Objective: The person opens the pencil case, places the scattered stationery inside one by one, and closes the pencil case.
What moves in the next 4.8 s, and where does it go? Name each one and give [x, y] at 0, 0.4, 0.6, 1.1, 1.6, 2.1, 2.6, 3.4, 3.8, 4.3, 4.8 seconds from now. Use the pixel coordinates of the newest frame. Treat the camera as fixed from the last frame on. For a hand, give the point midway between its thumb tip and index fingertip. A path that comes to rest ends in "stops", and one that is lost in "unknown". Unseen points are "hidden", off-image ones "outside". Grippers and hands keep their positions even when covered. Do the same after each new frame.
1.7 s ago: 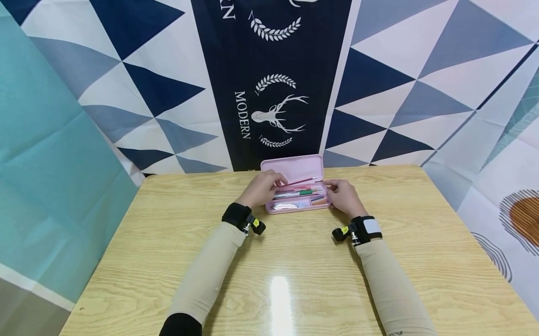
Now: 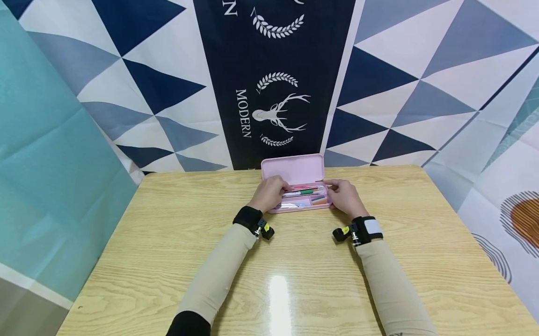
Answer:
left hand: [296, 190] [296, 190] [295, 189] [291, 186] [275, 185] [267, 187] [274, 199] stops
right hand: [336, 186] [335, 186] [335, 186] [335, 186] [335, 186] [335, 186] [335, 186] [335, 186] [335, 185] [337, 171] [330, 155]

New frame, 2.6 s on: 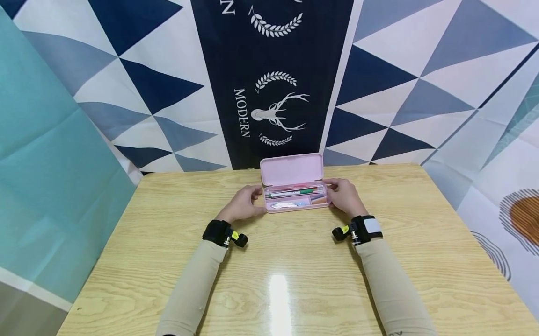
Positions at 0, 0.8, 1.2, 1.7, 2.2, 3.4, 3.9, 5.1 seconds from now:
right hand: [334, 185] [334, 185] [334, 185] [337, 171] [329, 154] [324, 159] [310, 184] [303, 198]

